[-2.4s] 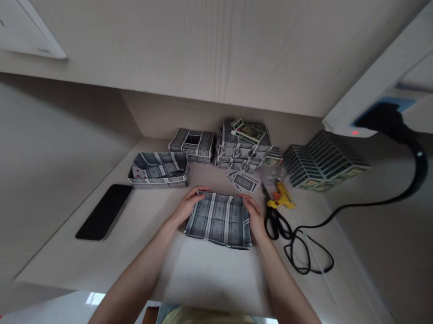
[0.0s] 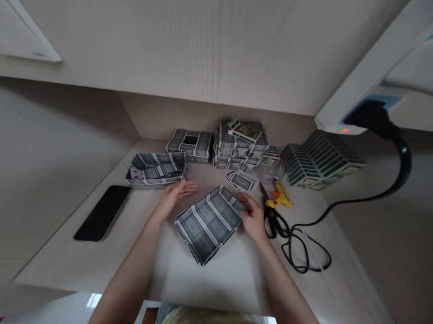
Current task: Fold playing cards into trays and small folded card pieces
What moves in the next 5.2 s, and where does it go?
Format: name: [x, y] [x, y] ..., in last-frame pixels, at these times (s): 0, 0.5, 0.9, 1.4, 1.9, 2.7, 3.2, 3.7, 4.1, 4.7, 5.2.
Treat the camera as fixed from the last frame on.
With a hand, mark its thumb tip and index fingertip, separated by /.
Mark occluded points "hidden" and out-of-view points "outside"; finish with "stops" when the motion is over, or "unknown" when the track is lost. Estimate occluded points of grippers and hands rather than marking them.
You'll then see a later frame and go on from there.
grey playing-card tray: [210, 224] [208, 223] [212, 224] [214, 225] [221, 221] [214, 226] [204, 193] [203, 211] [204, 225] [209, 235] [218, 252]
five of hearts card: hidden hidden hidden hidden hidden hidden [209, 220] [248, 196] [246, 197] [241, 195] [227, 190]
left hand: [184, 181]/[194, 184] [171, 178]/[184, 182] [186, 183]/[202, 191] [201, 190]/[205, 190] [201, 202]/[211, 194] [201, 198]/[203, 197] [187, 184]/[188, 180] [189, 186]/[190, 183] [196, 192]/[200, 188] [200, 196]/[205, 196] [205, 189]/[213, 187]
right hand: [241, 211]/[239, 194] [245, 202]/[239, 196] [236, 207]/[231, 197] [236, 212]/[231, 198] [243, 204]/[240, 197] [257, 196]/[250, 194] [205, 236]/[207, 203] [258, 197]/[251, 188] [262, 197]/[245, 189] [252, 197]/[239, 192] [238, 182]/[224, 188]

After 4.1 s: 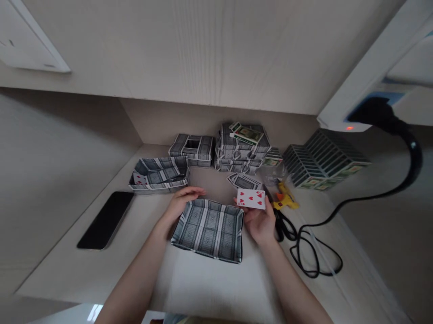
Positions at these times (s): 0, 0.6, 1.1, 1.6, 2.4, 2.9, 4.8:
grey playing-card tray: [210, 229] [215, 240] [227, 258] stops
deeper grey playing-card tray: [160, 175] [160, 175] [160, 175] [160, 175] [164, 178] [192, 189] [190, 189]
five of hearts card: [251, 199] [246, 198] [231, 193] [230, 189] [230, 187] [237, 183] [234, 183]
left hand: [199, 196]/[204, 192] [204, 200]/[209, 199] [209, 192]/[217, 190] [222, 187]/[223, 180] [191, 182]/[187, 188] [202, 191]/[199, 184] [192, 187]/[198, 182]
right hand: [267, 199]/[249, 191] [256, 199]/[243, 194] [242, 185]/[227, 191] [236, 189]/[228, 184] [238, 184]/[230, 182] [244, 183]/[239, 178] [244, 179]/[234, 177]

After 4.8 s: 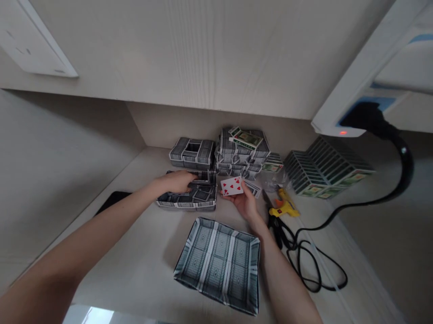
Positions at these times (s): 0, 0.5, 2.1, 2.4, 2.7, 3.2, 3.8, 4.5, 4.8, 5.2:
grey playing-card tray: [219, 263] [219, 263] [219, 263] [219, 263] [219, 263] [219, 263] [220, 265] [171, 224] [152, 207] [152, 207]
deeper grey playing-card tray: [188, 192] [188, 192] [189, 191] [191, 191] [192, 191] [204, 188] [238, 187] [226, 211] stops
five of hearts card: [232, 186] [231, 185] [234, 186] [234, 186] [236, 185] [221, 186] [197, 188] stops
long card strip with a diamond card end: hidden [193, 157] [225, 246] stops
left hand: [190, 189]/[196, 184] [188, 172]/[186, 169] [180, 200]/[181, 205] [171, 214]/[177, 214] [168, 219]/[180, 210] [182, 218]/[191, 210] [187, 237]/[194, 222] unknown
right hand: [243, 183]/[233, 181] [242, 183]/[233, 181] [245, 183]/[235, 182] [244, 183]/[235, 181] [241, 184]/[234, 183] [244, 189]/[243, 177] [263, 198]/[270, 187] [254, 201]/[252, 194] [255, 199]/[254, 192] [254, 203]/[250, 200]

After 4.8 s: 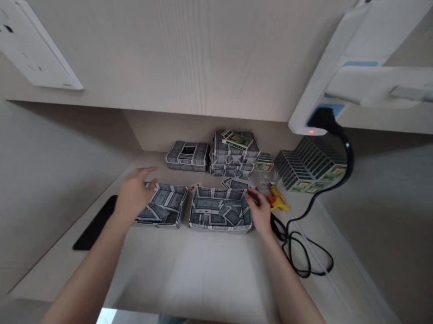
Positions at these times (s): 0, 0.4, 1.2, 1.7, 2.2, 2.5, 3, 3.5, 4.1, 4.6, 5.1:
left hand: [158, 180]/[157, 169] [218, 222]/[222, 212] unknown
right hand: [248, 196]/[248, 190] [247, 199]/[244, 197] [226, 223]/[226, 213] [229, 221]/[226, 206] [218, 208]/[222, 207] [207, 224]/[208, 220] [221, 198]/[221, 198] [207, 221]/[202, 221] [223, 200]/[220, 187] [224, 213]/[216, 212] [230, 201]/[229, 197]

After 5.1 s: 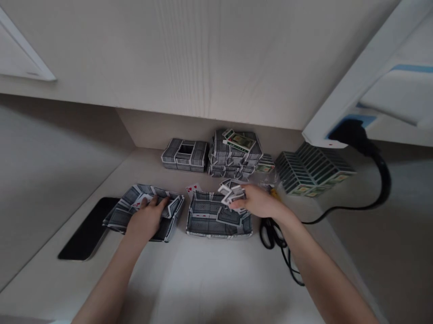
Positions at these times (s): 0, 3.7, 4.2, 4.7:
long card strip with a diamond card end: hidden [191, 200] [195, 218] [217, 215]
short two-card strip: hidden [192, 244] [208, 253] [208, 270]
bunch of small folded card pieces: hidden [222, 220] [230, 220] [257, 203]
left hand: [154, 213]/[169, 200] [184, 209]/[191, 198] [202, 218]/[213, 204] [211, 222]/[219, 221]
right hand: [230, 208]/[230, 203] [231, 235]/[228, 220] [232, 229]/[226, 221] [259, 204]/[255, 202]

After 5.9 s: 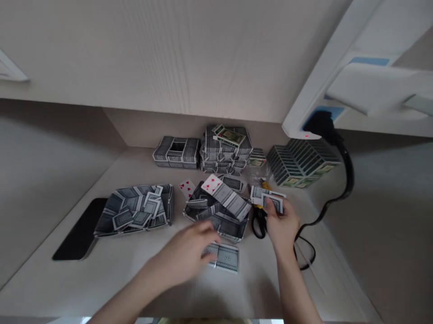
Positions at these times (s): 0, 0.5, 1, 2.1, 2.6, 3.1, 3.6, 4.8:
grey playing-card tray: [135, 211] [135, 211] [135, 211] [135, 211] [135, 211] [174, 219] [209, 227] [208, 231]
deeper grey playing-card tray: [216, 212] [216, 212] [218, 212] [143, 162] [165, 185] [155, 178] stops
short two-card strip: [222, 257] [227, 271] [223, 220] [223, 220] [223, 220] hidden hidden hidden
bunch of small folded card pieces: [268, 200] [269, 202] [266, 204] [255, 210] [247, 212] [239, 214] [228, 216] [221, 193]
left hand: [213, 251]/[220, 244] [213, 280]/[227, 254] [191, 206]/[200, 201] [114, 164]/[121, 153] [137, 186]/[144, 179] unknown
right hand: [270, 200]/[271, 197] [271, 204]/[272, 200] [268, 205]/[270, 200] [257, 212]/[257, 207] [249, 215]/[249, 209] [243, 216]/[242, 213] [235, 219]/[233, 212] [219, 191]/[218, 182]

